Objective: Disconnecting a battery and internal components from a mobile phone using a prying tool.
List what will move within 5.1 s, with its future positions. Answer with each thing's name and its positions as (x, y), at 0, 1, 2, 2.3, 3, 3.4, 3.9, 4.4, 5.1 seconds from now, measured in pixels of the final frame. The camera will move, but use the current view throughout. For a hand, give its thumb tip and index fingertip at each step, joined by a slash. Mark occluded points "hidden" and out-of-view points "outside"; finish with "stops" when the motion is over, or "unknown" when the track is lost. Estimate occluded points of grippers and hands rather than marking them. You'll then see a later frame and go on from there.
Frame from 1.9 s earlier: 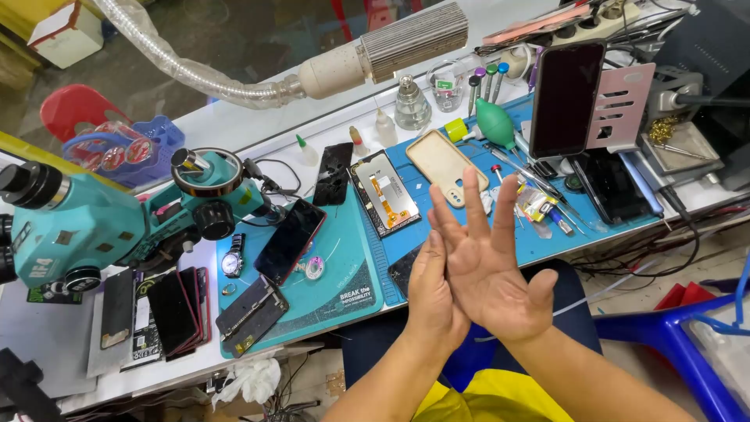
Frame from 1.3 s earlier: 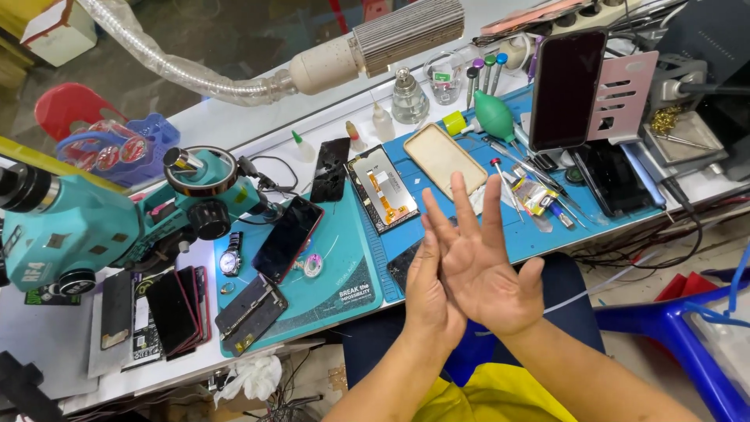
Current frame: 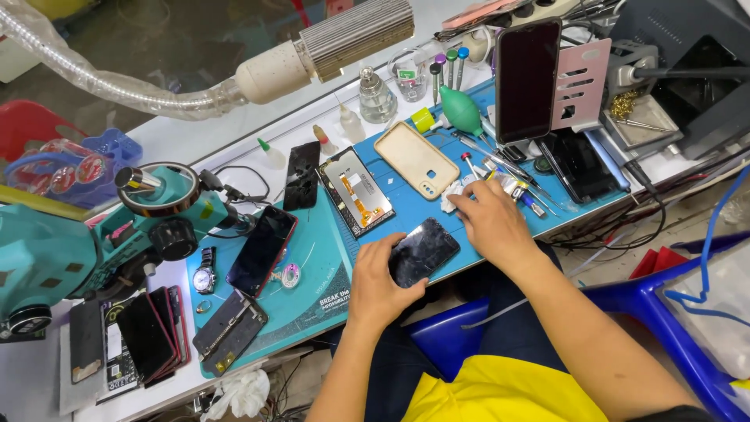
black Vivo phone with cracked screen: (423, 252) (341, 238) (382, 235) (383, 244) (369, 228) (362, 230) (337, 235) (361, 259) (382, 259)
crumpled white tissue: (451, 198) (401, 222) (445, 198) (443, 201) (439, 207) (445, 215) (522, 332) (439, 239) (440, 231)
left hand: (424, 282)/(404, 233) (329, 257)/(336, 222) (354, 241)/(387, 210) (359, 235)/(382, 223) (326, 231)/(360, 196) (352, 227)/(362, 202) (319, 233)/(342, 209) (343, 259)/(371, 249) (365, 257)/(392, 248)
right hand: (461, 212)/(453, 202) (422, 226)/(420, 226) (442, 208)/(447, 207) (439, 210)/(443, 210) (433, 215)/(431, 204) (429, 234)/(424, 232) (446, 258)/(446, 245) (413, 237)/(421, 239) (414, 224)/(422, 229)

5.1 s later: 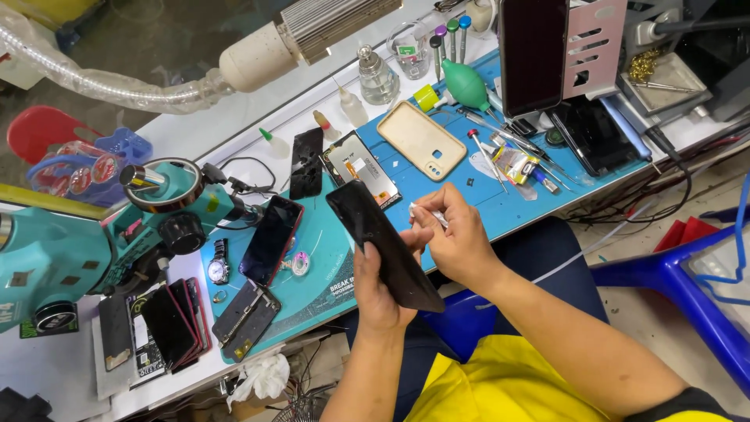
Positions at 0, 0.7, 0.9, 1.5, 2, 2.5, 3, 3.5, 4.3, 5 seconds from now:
black Vivo phone with cracked screen: (383, 246) (375, 248) (384, 252) (414, 251) (455, 252) (437, 244) (351, 251) (430, 243) (450, 256) (388, 232)
crumpled white tissue: (431, 217) (442, 194) (412, 223) hidden hidden hidden (417, 218) hidden hidden hidden
left hand: (367, 244)/(394, 234) (351, 237)/(385, 242) (365, 228)/(387, 192) (402, 239)/(409, 230) (437, 248)/(453, 218) (419, 236)/(433, 212) (339, 232)/(357, 219) (414, 237)/(428, 208) (439, 250)/(457, 222) (372, 220)/(394, 215)
right hand: (417, 209)/(425, 213) (436, 183)/(438, 188) (403, 222)/(410, 221) (413, 223)/(427, 209) (435, 209)/(445, 203) (440, 204)/(442, 204) (417, 203)/(424, 204) (435, 219)/(451, 208) (442, 203)/(441, 200) (423, 207)/(412, 180)

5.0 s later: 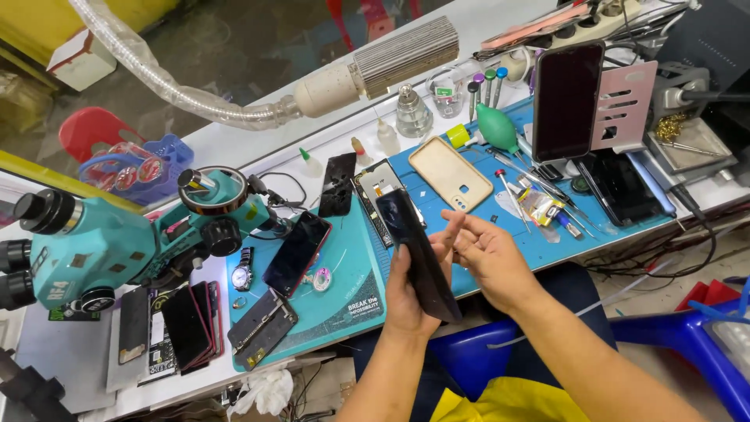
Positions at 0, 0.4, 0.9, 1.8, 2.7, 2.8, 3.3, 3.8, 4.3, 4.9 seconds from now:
black Vivo phone with cracked screen: (418, 254) (459, 273) (448, 278) (408, 254) (458, 287) (435, 274) (454, 282) (456, 279) (453, 278) (456, 285)
left hand: (403, 241)/(425, 239) (451, 246)/(464, 240) (441, 262)/(451, 253) (391, 240)/(406, 217) (450, 275)/(463, 268) (423, 259)/(439, 245) (446, 275)/(460, 248) (448, 270)/(462, 248) (442, 267)/(461, 243) (446, 275)/(463, 248)
right hand: (450, 236)/(441, 210) (469, 216)/(447, 230) (455, 214)/(440, 223) (448, 235)/(440, 215) (458, 208)/(440, 246) (467, 215)/(440, 221) (443, 237)/(430, 224) (445, 243)/(438, 233) (441, 256)/(440, 216) (462, 234)/(442, 221)

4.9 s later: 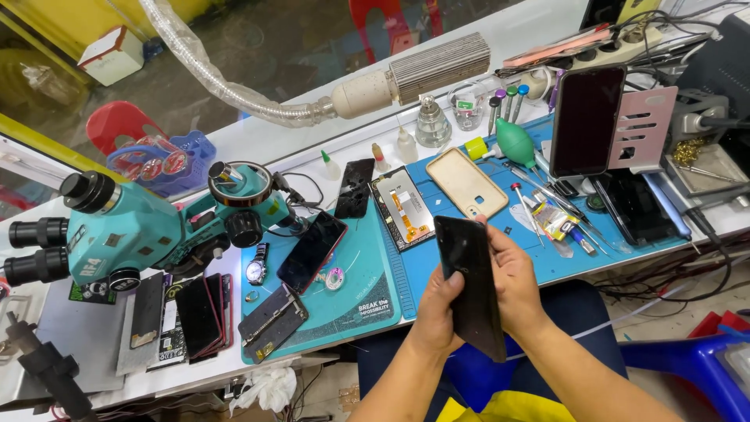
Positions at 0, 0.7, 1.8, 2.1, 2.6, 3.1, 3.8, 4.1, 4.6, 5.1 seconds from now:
black Vivo phone with cracked screen: (470, 286) (459, 285) (423, 262) (382, 264) (385, 273) (413, 281) (366, 258) (373, 257) (370, 254) (367, 254)
beige phone case: (466, 184) (466, 184) (466, 184) (466, 184) (466, 184) (466, 184) (466, 184) (457, 185) (459, 174) (465, 161)
left hand: (461, 275)/(478, 251) (448, 273)/(463, 257) (414, 253)/(431, 251) (379, 259)/(360, 234) (396, 276)/(338, 244) (425, 293)/(393, 271) (365, 248)/(367, 234) (363, 247)/(375, 231) (356, 247)/(371, 230) (350, 246)/(369, 229)
right hand: (479, 237)/(459, 224) (474, 222)/(451, 237) (511, 200)/(492, 210) (585, 189)/(573, 175) (466, 219)/(479, 184) (431, 257)/(425, 240) (454, 215)/(459, 208) (467, 220)/(479, 207) (462, 199)/(487, 186) (470, 193)/(494, 180)

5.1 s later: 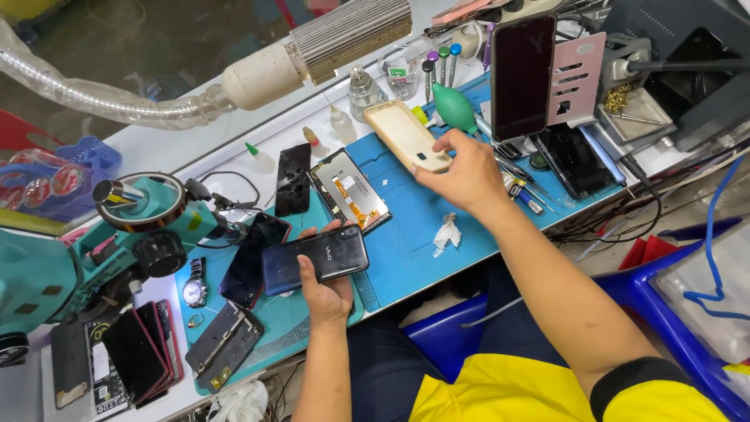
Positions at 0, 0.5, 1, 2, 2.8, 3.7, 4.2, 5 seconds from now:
black Vivo phone with cracked screen: (315, 259) (303, 266) (302, 265) (299, 268) (301, 265) (339, 260) (351, 254) (357, 270)
crumpled white tissue: (446, 234) (446, 234) (446, 234) (446, 234) hidden (448, 235) (472, 194) (485, 200)
beige phone case: (407, 137) (397, 157) (398, 146) hidden (401, 147) stops
phone display panel with orange flex cable: (349, 191) (349, 191) (349, 191) (385, 149) (346, 188) (353, 188) stops
left hand: (294, 256)/(314, 230) (269, 272)/(301, 239) (269, 272)/(302, 238) (259, 281)/(296, 239) (261, 272)/(300, 232) (320, 253)/(318, 229) (326, 257)/(331, 223) (364, 276)/(350, 251)
right hand: (417, 173)/(440, 155) (407, 193)/(409, 188) (413, 193)/(402, 185) (405, 169)/(407, 143) (395, 202)/(375, 192) (450, 233)/(454, 213) (472, 174)/(471, 162) (405, 248)/(415, 243)

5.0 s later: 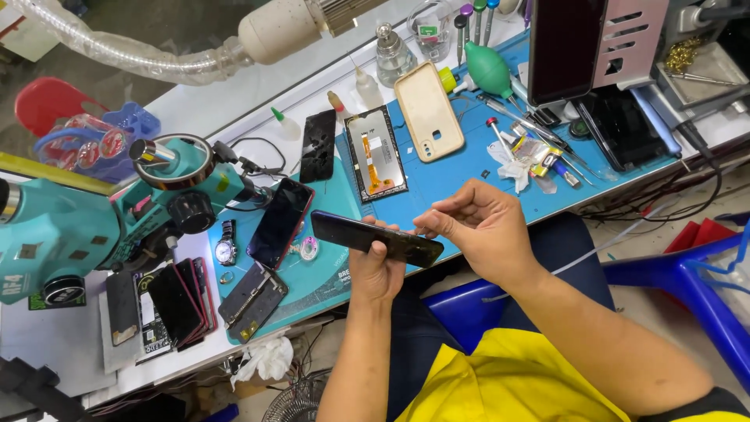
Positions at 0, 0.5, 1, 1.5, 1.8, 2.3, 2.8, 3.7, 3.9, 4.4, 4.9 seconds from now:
black Vivo phone with cracked screen: (376, 238) (376, 231) (373, 229) (375, 231) (376, 231) (377, 235) (379, 231) (361, 206) (360, 205) (364, 203) (365, 201)
left hand: (383, 244)/(370, 219) (362, 221)/(347, 184) (348, 211)/(335, 214) (349, 210)/(342, 224) (352, 209)/(343, 223) (357, 206)/(350, 225) (354, 205)/(355, 220) (375, 210)/(334, 186) (370, 209)/(331, 186) (371, 207)/(333, 188) (374, 205)/(337, 187)
right hand: (422, 216)/(434, 211) (442, 199)/(453, 196) (429, 222)/(439, 222) (431, 215)/(439, 217) (433, 212)/(442, 212) (429, 230)/(426, 234) (459, 186)/(467, 178) (418, 200)/(414, 203) (413, 209)/(409, 207) (413, 205)/(410, 210) (419, 192)/(419, 200)

